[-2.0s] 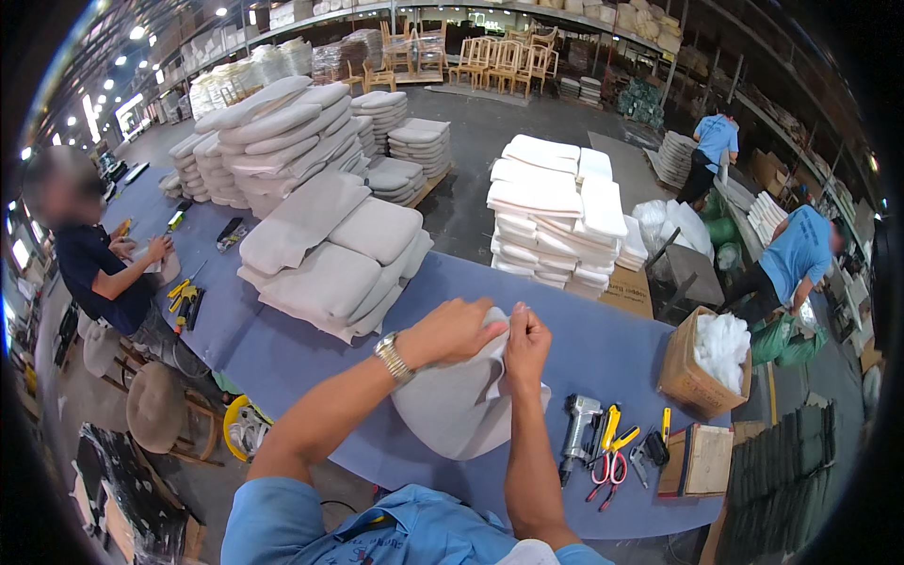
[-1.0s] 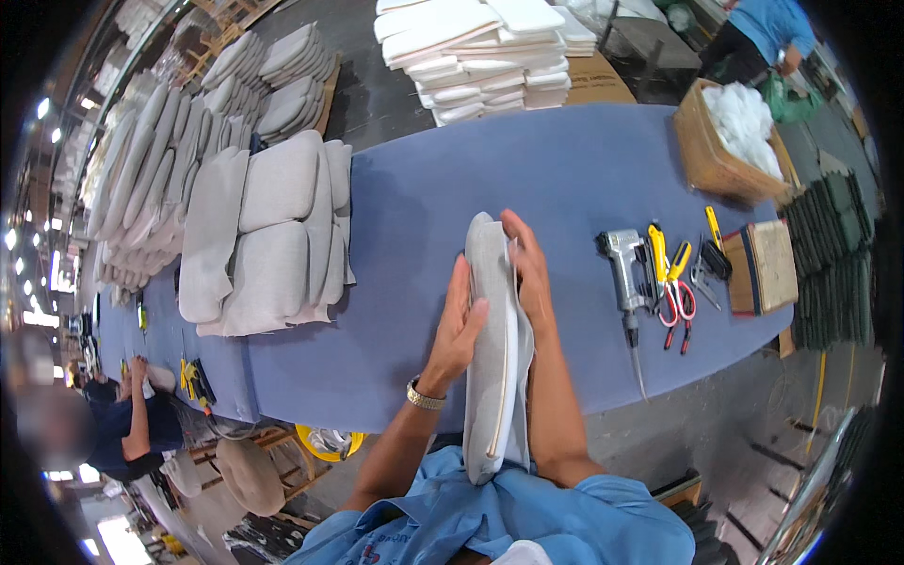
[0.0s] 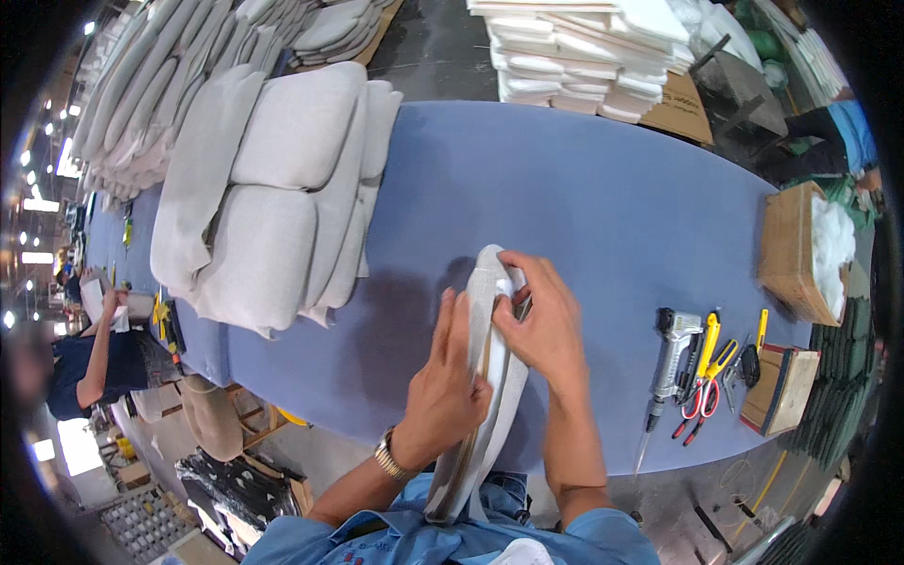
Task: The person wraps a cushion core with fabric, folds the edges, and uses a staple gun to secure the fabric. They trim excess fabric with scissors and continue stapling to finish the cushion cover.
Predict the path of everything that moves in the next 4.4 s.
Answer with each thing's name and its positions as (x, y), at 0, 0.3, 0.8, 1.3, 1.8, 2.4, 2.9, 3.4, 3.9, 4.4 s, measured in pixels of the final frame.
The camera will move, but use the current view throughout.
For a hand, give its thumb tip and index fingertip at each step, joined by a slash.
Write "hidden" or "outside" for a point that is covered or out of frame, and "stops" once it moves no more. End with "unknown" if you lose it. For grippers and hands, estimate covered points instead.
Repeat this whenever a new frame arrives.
grey fabric-covered cushion: (483, 384) (484, 384) (507, 393) (490, 359) (511, 350) (553, 355) (564, 360) (554, 375) (547, 367) (550, 388)
silver pneumatic staple gun: (675, 350) (675, 350) (675, 350) (675, 350) (675, 350) (675, 350) (678, 344) (666, 375) (638, 363) (600, 334)
left hand: (474, 375)/(456, 297) (471, 285)/(474, 273) (485, 320)/(496, 297) (457, 370)/(488, 358) (500, 397)/(518, 393) (552, 310)/(561, 273) (569, 325)/(579, 277) (573, 332)/(584, 264) (577, 345)/(587, 264) (561, 258)/(584, 261)
right hand: (504, 302)/(504, 261) (500, 283)/(502, 257) (513, 304)/(516, 299) (502, 341)/(511, 341) (536, 360)/(544, 363) (560, 352)/(558, 350) (661, 359)/(693, 333) (649, 388)/(648, 316) (631, 385)/(616, 310) (604, 367)/(585, 285)

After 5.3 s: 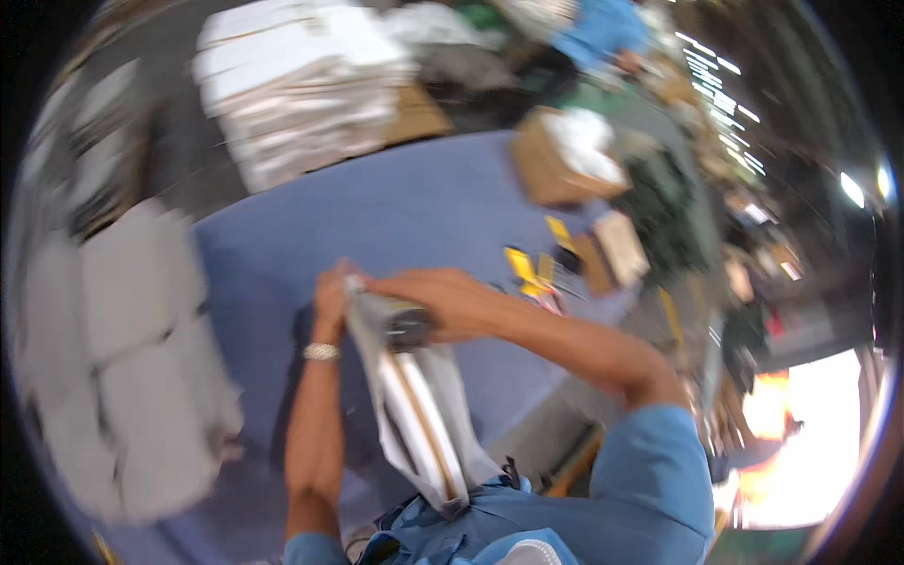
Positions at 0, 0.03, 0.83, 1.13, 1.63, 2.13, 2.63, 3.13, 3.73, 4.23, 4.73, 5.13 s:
grey fabric-covered cushion: (410, 395) (400, 392) (482, 502) (446, 474) (432, 498) (426, 495) (445, 521) (415, 528) (352, 534) (352, 482) (396, 471) (388, 456)
silver pneumatic staple gun: (393, 319) (402, 322) (465, 364) stops
left hand: (347, 256)/(359, 270) (336, 254)/(354, 272) (492, 453)/(492, 446) (490, 507)/(413, 478) (487, 529)/(440, 510) (473, 513)/(409, 472) (483, 542)/(432, 491) outside/(376, 550) outside outside/(337, 540) (400, 514)/(365, 493) (340, 491)/(341, 470)
right hand: (422, 329)/(384, 285) (429, 337)/(393, 288) (512, 266)/(450, 247) (444, 327)/(389, 362) (442, 363)/(381, 369) (455, 375)/(391, 343) (459, 440)/(401, 407) (417, 424)/(370, 418) (346, 374)/(329, 391) (418, 397)/(345, 375) (334, 329)/(293, 360) (390, 426)/(362, 362)

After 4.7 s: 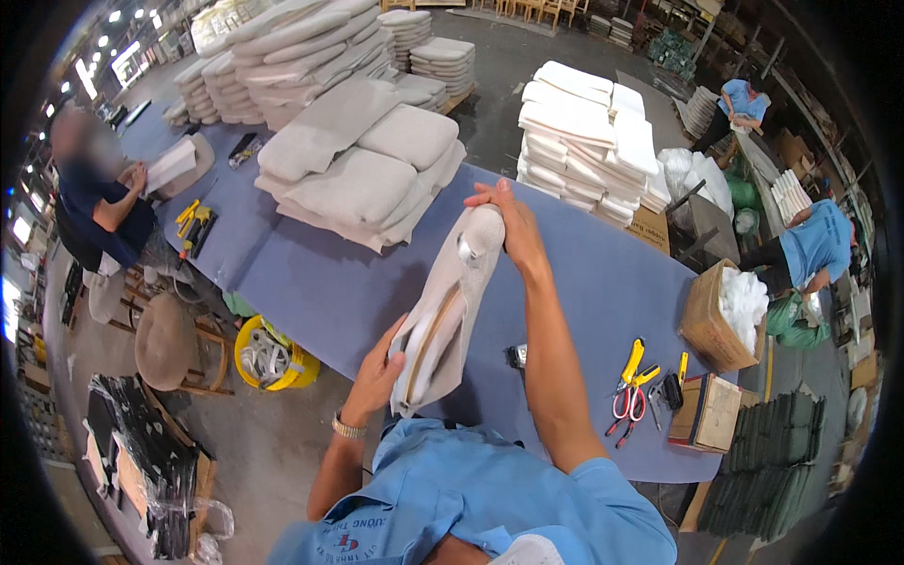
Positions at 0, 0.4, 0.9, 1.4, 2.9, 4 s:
grey fabric-covered cushion: (444, 311) (451, 296) (463, 307) (515, 309) (525, 259) (519, 263)
silver pneumatic staple gun: (520, 360) (520, 360) (520, 360) (520, 360) (520, 360) (585, 282)
left hand: (404, 350)/(405, 326) (403, 292)/(413, 300) (462, 266)/(459, 267) (540, 250)/(552, 239) (519, 247)/(523, 253) (534, 263)/(535, 249)
right hand: (504, 181)/(470, 201) (478, 254)/(500, 209) (523, 237)/(523, 242) (558, 246)/(555, 258) (529, 305)/(537, 308) (569, 283)/(577, 258)

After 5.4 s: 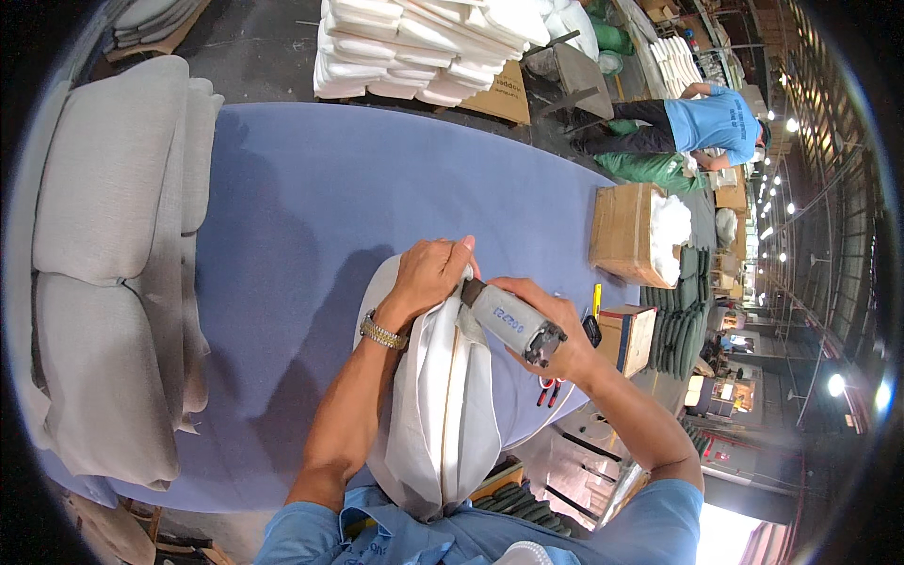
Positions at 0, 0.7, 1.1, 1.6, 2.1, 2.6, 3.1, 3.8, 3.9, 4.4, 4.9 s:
grey fabric-covered cushion: (435, 388) (429, 395) (370, 408) (562, 531) outside (486, 547) (452, 522) (351, 560) (332, 550) (374, 498) (369, 464)
silver pneumatic staple gun: (508, 319) (507, 312) (485, 353) (474, 400) stops
left hand: (472, 240)/(471, 277) (460, 237)/(467, 272) (428, 253)/(395, 228) (557, 529)/(602, 517) (535, 564)/outside (539, 554)/outside outside outside outside (301, 523)/(295, 508) (329, 457)/(310, 444)
right hand: (509, 344)/(494, 286) (506, 343)/(487, 277) (475, 369)/(488, 331) (609, 423)/(619, 387) outside/(547, 530) (587, 473)/(521, 459) (481, 332)/(391, 410) (396, 452)/(383, 441) (408, 432)/(392, 433) (454, 437)/(450, 434) (342, 432)/(341, 409)

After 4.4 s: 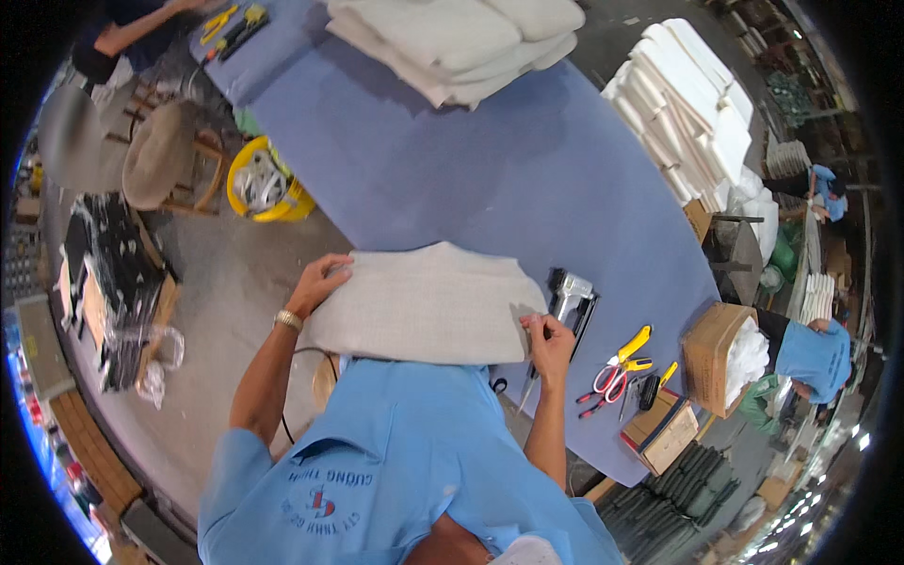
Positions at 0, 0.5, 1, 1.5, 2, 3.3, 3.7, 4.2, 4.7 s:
grey fabric-covered cushion: (424, 305) (429, 306) (429, 302) (427, 313) (430, 299) (461, 264) (516, 259) (517, 218) (454, 144)
silver pneumatic staple gun: (569, 301) (569, 301) (569, 301) (569, 301) (569, 301) (585, 310) (595, 320) stops
left hand: (342, 265)/(348, 260) (423, 259)/(413, 248) (413, 254)/(409, 246) (423, 248)/(406, 261) (422, 245)/(406, 255) (491, 274)/(511, 229) (463, 236)/(516, 187) (521, 186)/(566, 146) (519, 10)/(511, 58)
right hand: (537, 311)/(530, 317) (453, 255)/(465, 249) (452, 257)/(465, 248) (423, 254)/(447, 265) (457, 258)/(478, 262) (561, 301)/(580, 298) (617, 334)/(622, 298) (504, 227)/(579, 222) (479, 199)/(530, 191)

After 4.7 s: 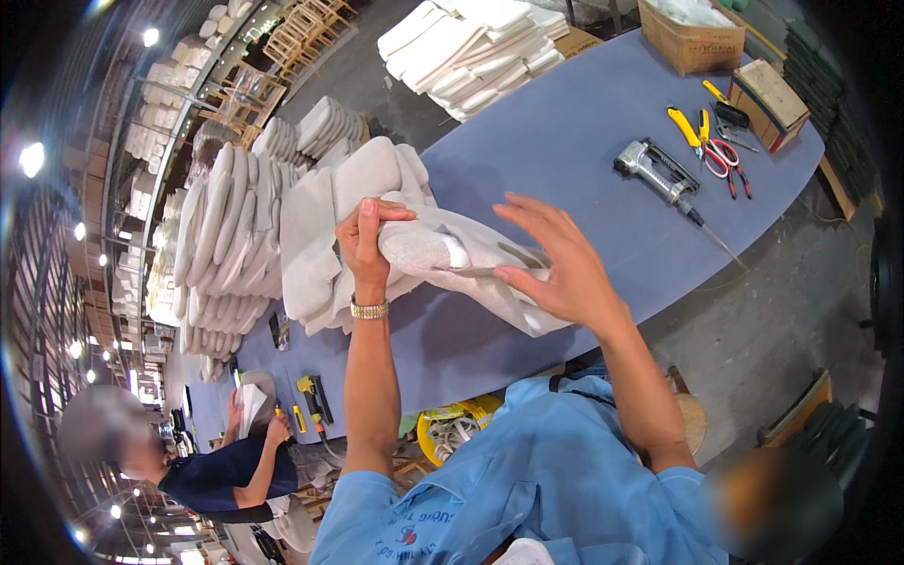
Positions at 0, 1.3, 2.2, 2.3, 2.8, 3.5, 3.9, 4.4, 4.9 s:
grey fabric-covered cushion: (463, 268) (509, 224) (477, 324) (475, 338) (508, 356) (535, 265) (524, 261) (545, 230) (609, 248)
left hand: (368, 202)/(406, 213) (409, 128)/(446, 148) (332, 355)/(358, 347) (345, 387)/(367, 382) (421, 419)/(435, 416) (514, 346)/(527, 342) (523, 283)/(478, 224) (573, 305)/(516, 260) (600, 301)/(567, 252)
right hand: (503, 261)/(503, 222) (498, 254)/(503, 248) (585, 275)/(586, 272) (552, 296)/(583, 267) (564, 303)/(571, 296) (561, 192)/(567, 203) (561, 223)/(576, 227) (568, 201)/(582, 204) (622, 184)/(632, 190)

